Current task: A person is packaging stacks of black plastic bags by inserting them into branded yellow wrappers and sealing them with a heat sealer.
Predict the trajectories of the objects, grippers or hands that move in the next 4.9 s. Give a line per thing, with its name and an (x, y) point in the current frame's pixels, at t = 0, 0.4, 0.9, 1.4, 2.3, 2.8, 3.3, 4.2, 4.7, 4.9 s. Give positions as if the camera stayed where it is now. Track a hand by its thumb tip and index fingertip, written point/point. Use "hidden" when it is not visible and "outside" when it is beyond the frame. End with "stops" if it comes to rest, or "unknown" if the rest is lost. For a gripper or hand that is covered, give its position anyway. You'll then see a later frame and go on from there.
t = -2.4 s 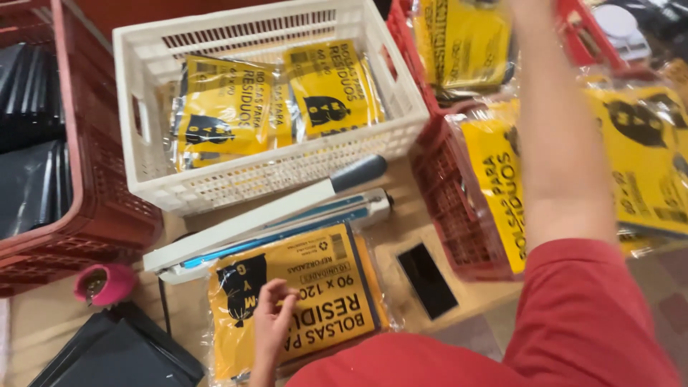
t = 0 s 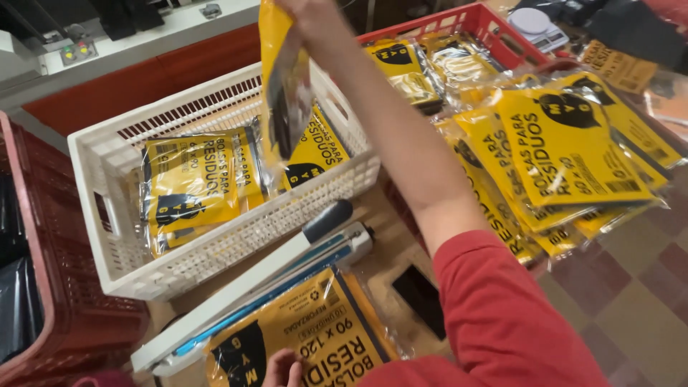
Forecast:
yellow 60x90 bag package: (284, 81) (413, 263) (324, 349) (323, 310) (301, 315) (295, 322) (301, 333) (319, 338) (315, 334) (310, 329)
white heat sealer with lever: (247, 288) (247, 288) (247, 288) (247, 288) (247, 288) (266, 240) (270, 260) (268, 274) (262, 269) (258, 262)
left hand: (298, 363)/(293, 353) (294, 368)/(261, 335) (294, 349)/(290, 337) (281, 309)/(274, 308) (223, 298)/(229, 301) (211, 309)/(225, 309) (224, 320)/(232, 328) (272, 323)/(272, 337) (271, 315)/(270, 331) (264, 312)/(264, 329)
right hand: (286, 36)/(265, 6) (402, 158)/(400, 134) (388, 242)/(340, 285) (347, 247)/(349, 244) (318, 236)/(314, 228) (251, 231)/(274, 230) (261, 258)/(283, 245) (276, 252)/(308, 247) (272, 250)/(301, 242) (265, 243)/(286, 232)

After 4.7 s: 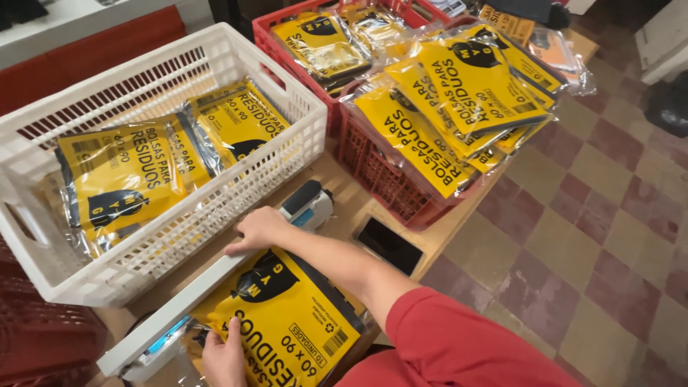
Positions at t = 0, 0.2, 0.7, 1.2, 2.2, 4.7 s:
yellow 60x90 bag package: (282, 325) (276, 322) (283, 324) (276, 321) (259, 219) hidden
white heat sealer with lever: (215, 275) (209, 269) (197, 246) stops
left hand: (234, 317)/(235, 333) (225, 317)/(228, 334) (244, 325)/(237, 331) (244, 324)/(240, 329) (211, 340)/(163, 316) (289, 263)/(250, 247)
right hand: (222, 252)/(251, 241) (213, 248)/(233, 234) (247, 296)/(256, 275) (245, 262)/(278, 253) (343, 191)/(339, 197) outside

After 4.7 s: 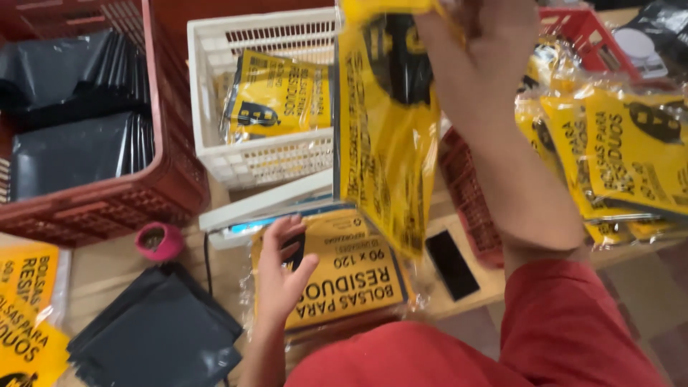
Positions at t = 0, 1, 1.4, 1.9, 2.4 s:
yellow 60x90 bag package: (389, 124) (346, 281) (335, 278) (330, 286) (325, 292)
white heat sealer with lever: (290, 199) (290, 199) (290, 199) (318, 211) (309, 221)
left hand: (315, 252)/(293, 221) (293, 244)/(289, 245) (274, 243)/(275, 244) (264, 250)/(269, 253) (260, 254)/(264, 261)
right hand: (436, 24)/outside (388, 220)/(388, 215) (375, 212)/(381, 209) (325, 195)/(335, 197) (318, 204)/(338, 208)

